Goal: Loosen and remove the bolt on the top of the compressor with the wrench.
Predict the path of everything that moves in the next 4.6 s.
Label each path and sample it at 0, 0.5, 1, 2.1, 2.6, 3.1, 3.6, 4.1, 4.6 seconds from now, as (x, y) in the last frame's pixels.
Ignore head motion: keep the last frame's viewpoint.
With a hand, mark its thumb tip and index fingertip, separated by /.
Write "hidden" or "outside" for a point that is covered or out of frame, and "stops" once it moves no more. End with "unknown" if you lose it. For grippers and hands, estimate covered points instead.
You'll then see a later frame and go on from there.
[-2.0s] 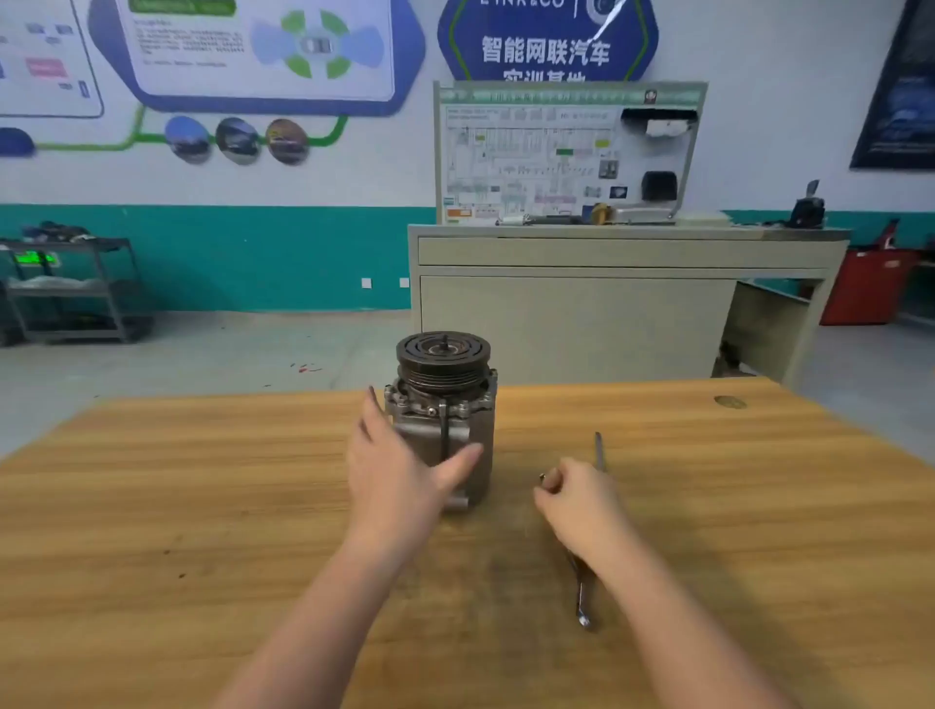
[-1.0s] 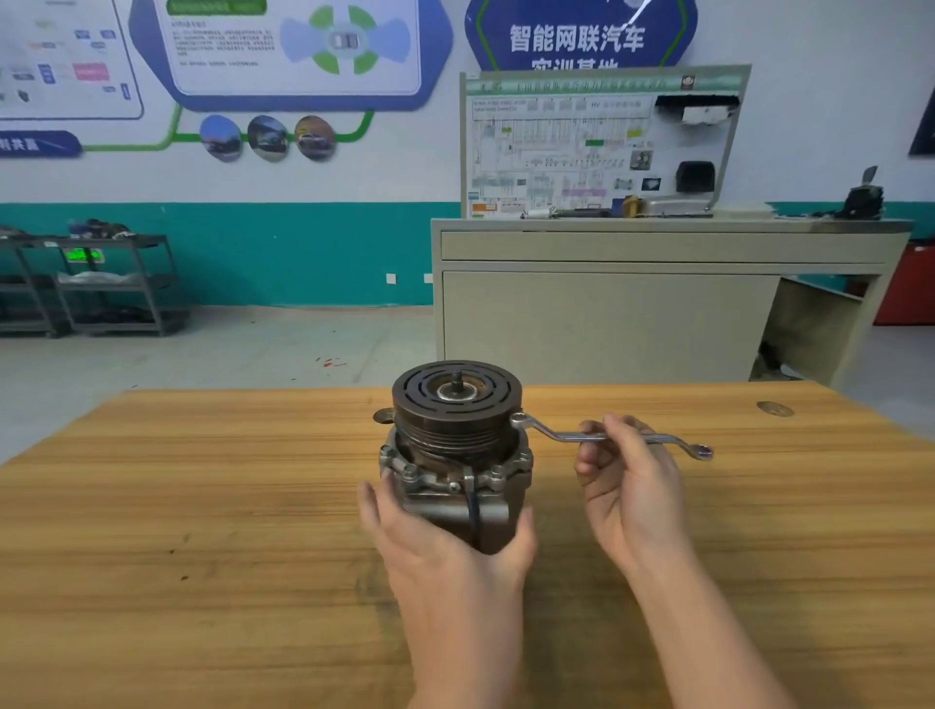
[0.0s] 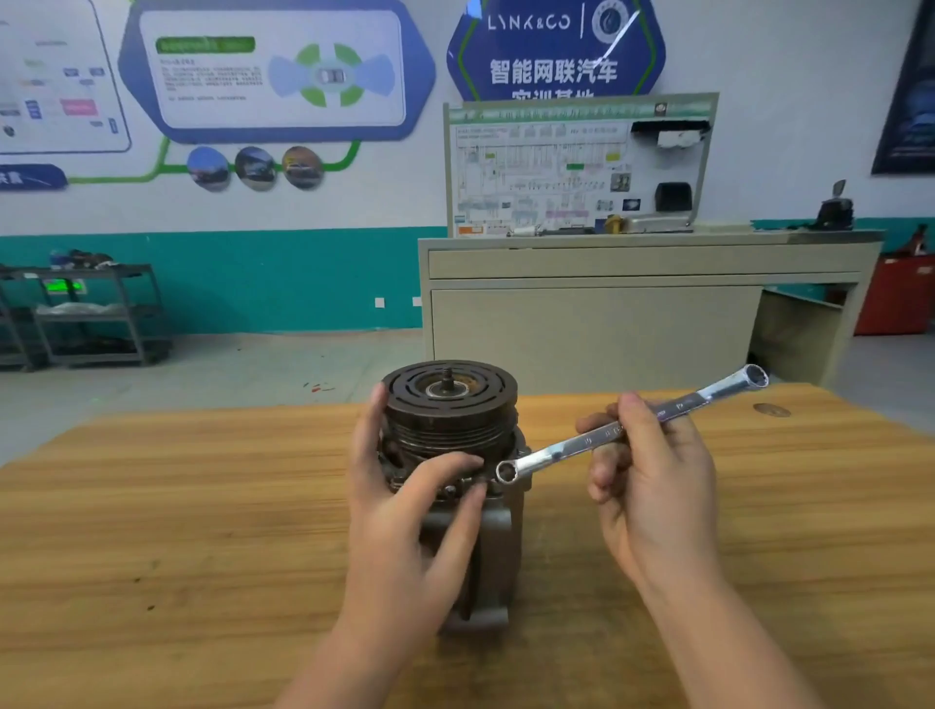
silver offset ring wrench: (633, 425) (676, 462) (562, 593) (655, 408) (630, 517) (584, 419) (638, 499) (595, 423) (555, 542)
left hand: (481, 493)/(485, 461) (518, 519)/(418, 421) (536, 510)/(415, 404) (522, 511)/(425, 434) (536, 493)/(421, 422) (523, 514)/(419, 418) (397, 446)/(353, 410) (446, 465)/(390, 405) (437, 480)/(386, 391)
right hand: (626, 395)/(616, 408) (652, 425)/(664, 440) (520, 502)/(524, 528) (641, 382)/(634, 392) (524, 461)/(521, 449) (586, 394)/(576, 403) (531, 452)/(518, 449) (597, 398)/(586, 404) (484, 479)/(501, 467)

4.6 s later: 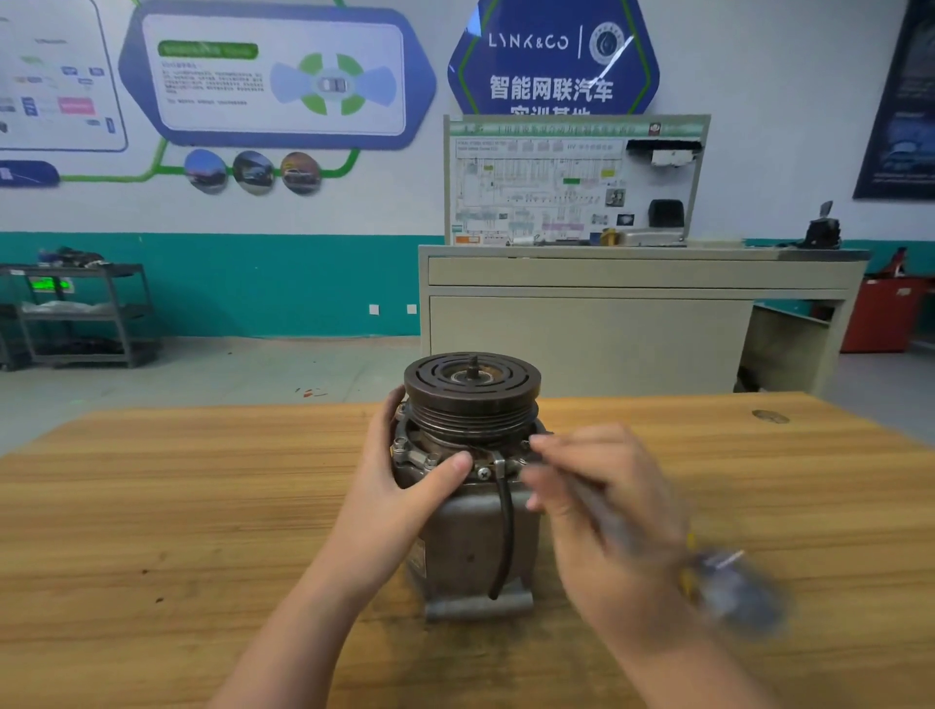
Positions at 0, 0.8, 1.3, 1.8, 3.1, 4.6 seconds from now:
silver offset ring wrench: (606, 515) (712, 423) (714, 467) (689, 405) (704, 438) (666, 434)
right hand: (526, 458)/(541, 448) (649, 390)/(647, 399) (672, 416)/(633, 428) (684, 373)/(656, 390) (630, 406)/(608, 419) (645, 400)/(622, 416)

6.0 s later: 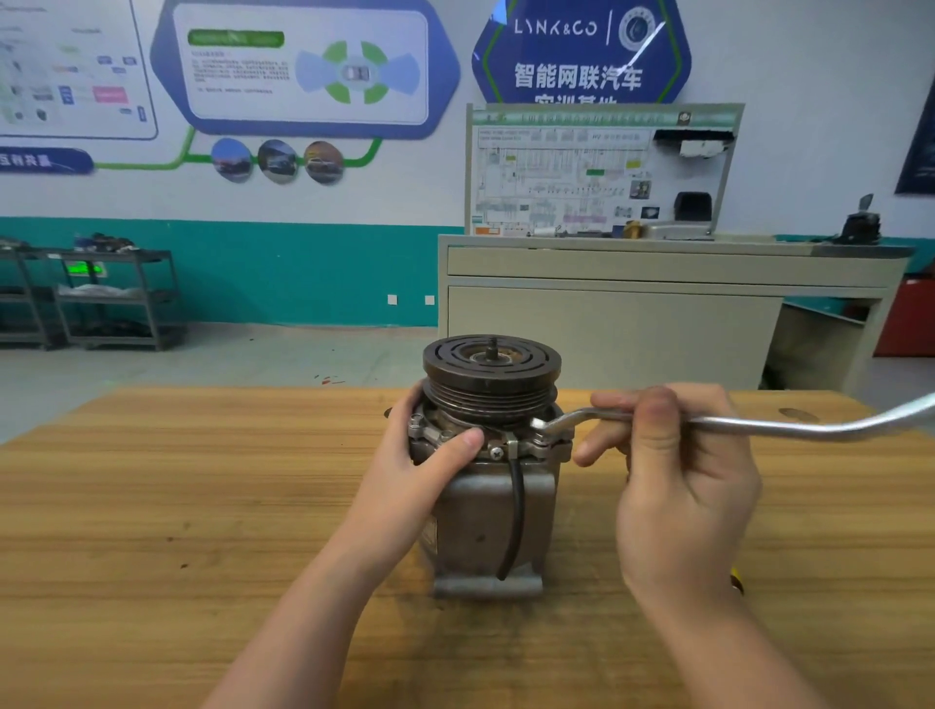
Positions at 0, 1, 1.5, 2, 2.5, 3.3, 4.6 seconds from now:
metal compressor with pulley: (491, 468) (482, 457) (485, 466) (471, 465) (473, 465) (467, 466) (475, 465)
silver offset ring wrench: (723, 424) (414, 491) (645, 365) (671, 395) (727, 461) (636, 433) (720, 372)
left hand: (479, 432)/(445, 374) (491, 440)/(448, 380) (485, 427)/(401, 351) (514, 441)/(361, 357) (520, 443)/(387, 352) (503, 454)/(392, 345) (504, 458)/(405, 348)
right hand: (661, 386)/(628, 399) (451, 433)/(449, 442) (642, 345)/(631, 351) (598, 367)/(594, 380) (692, 416)/(700, 413) (559, 398)/(553, 384) (674, 349)/(658, 362)

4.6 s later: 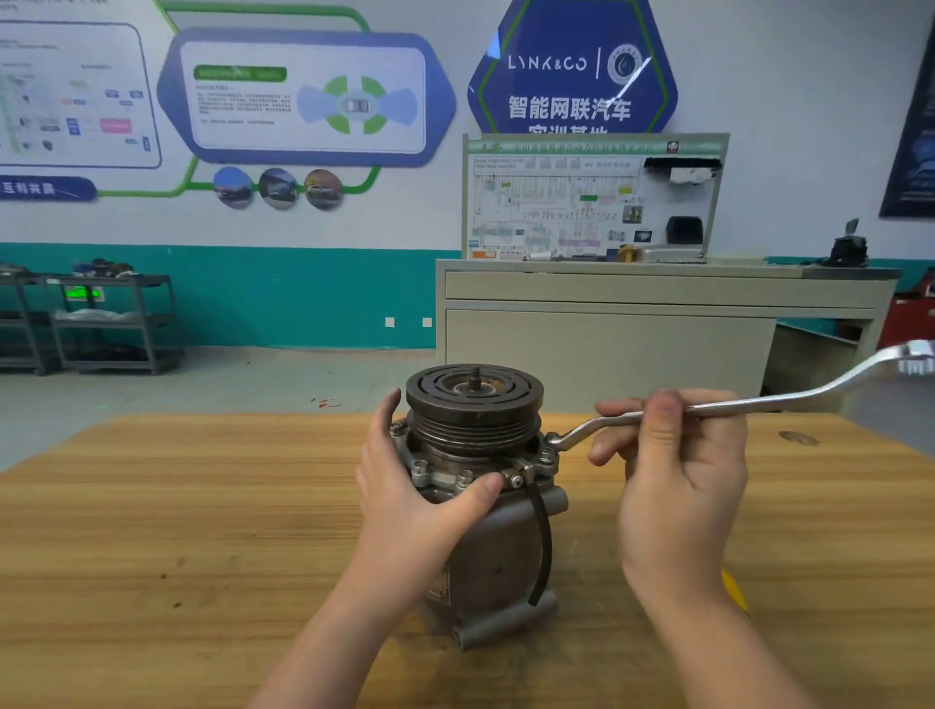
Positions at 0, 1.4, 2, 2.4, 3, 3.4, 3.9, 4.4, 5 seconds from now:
silver offset ring wrench: (723, 406) (721, 448) (667, 468) (663, 414) (554, 524) (634, 417) (677, 454) (690, 427) (570, 528)
right hand: (676, 383)/(661, 396) (679, 407)/(637, 422) (564, 433)/(556, 438) (659, 393)/(635, 405) (504, 461)/(512, 464) (638, 394)/(619, 406) (576, 422)/(561, 438) (670, 395)/(640, 412) (521, 455)/(525, 454)

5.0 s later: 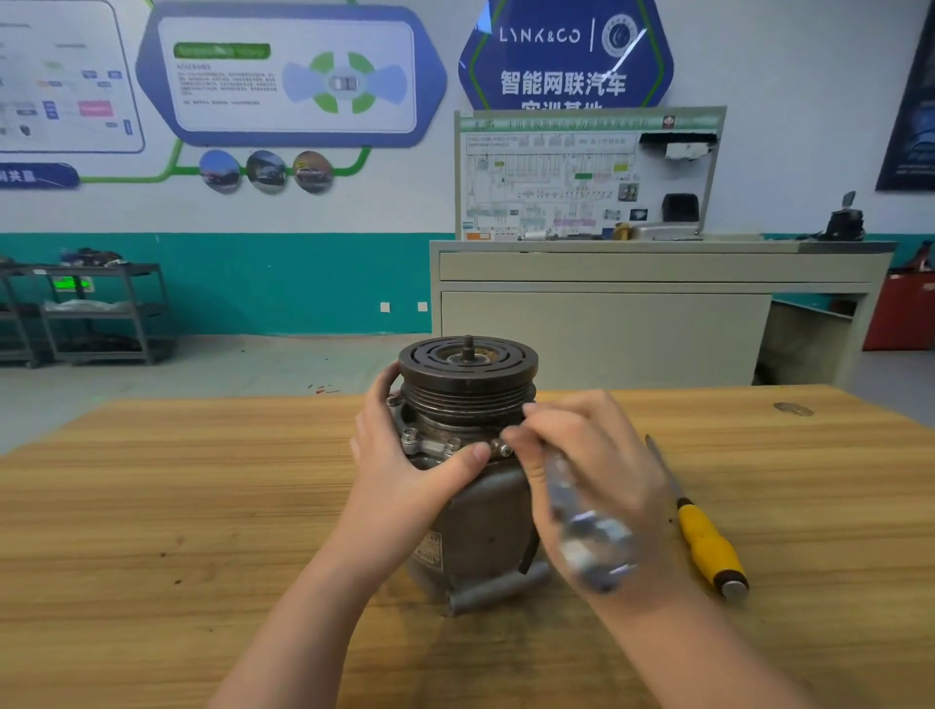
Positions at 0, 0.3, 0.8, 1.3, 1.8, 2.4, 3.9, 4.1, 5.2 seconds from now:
silver offset ring wrench: (567, 490) (689, 402) (595, 474) (609, 461) (609, 469) (610, 468) (589, 473) stops
left hand: (498, 459)/(410, 355) (493, 458)/(408, 355) (484, 456)/(390, 344) (471, 456)/(391, 347) stops
right hand: (516, 418)/(520, 419) (646, 373)/(628, 381) (512, 432)/(529, 420) (509, 430)/(516, 416) (516, 432)/(508, 420) (515, 429)/(519, 421) (507, 432)/(523, 431) (507, 427)/(516, 425) (510, 424)/(522, 418)

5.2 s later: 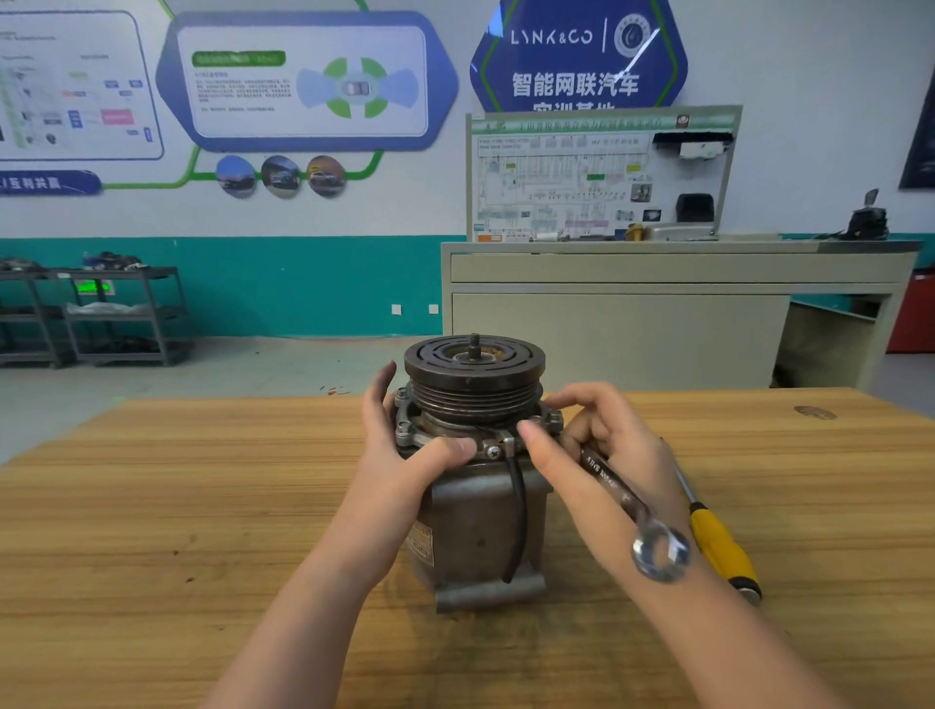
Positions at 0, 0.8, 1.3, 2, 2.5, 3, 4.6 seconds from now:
silver offset ring wrench: (606, 474) (611, 492) (602, 476) (612, 472) (656, 496) (751, 457) (674, 459)
left hand: (477, 453)/(406, 350) (528, 456)/(543, 411) (526, 453)/(539, 410) (525, 454)/(536, 411) (561, 455)/(550, 382) (248, 498)/(212, 496) (531, 459)/(405, 407)
right hand: (522, 424)/(535, 418) (530, 424)/(517, 414) (522, 430)/(533, 425) (521, 424)/(535, 423) (546, 414)/(536, 424) (645, 358)/(602, 376) (627, 372)/(585, 386)

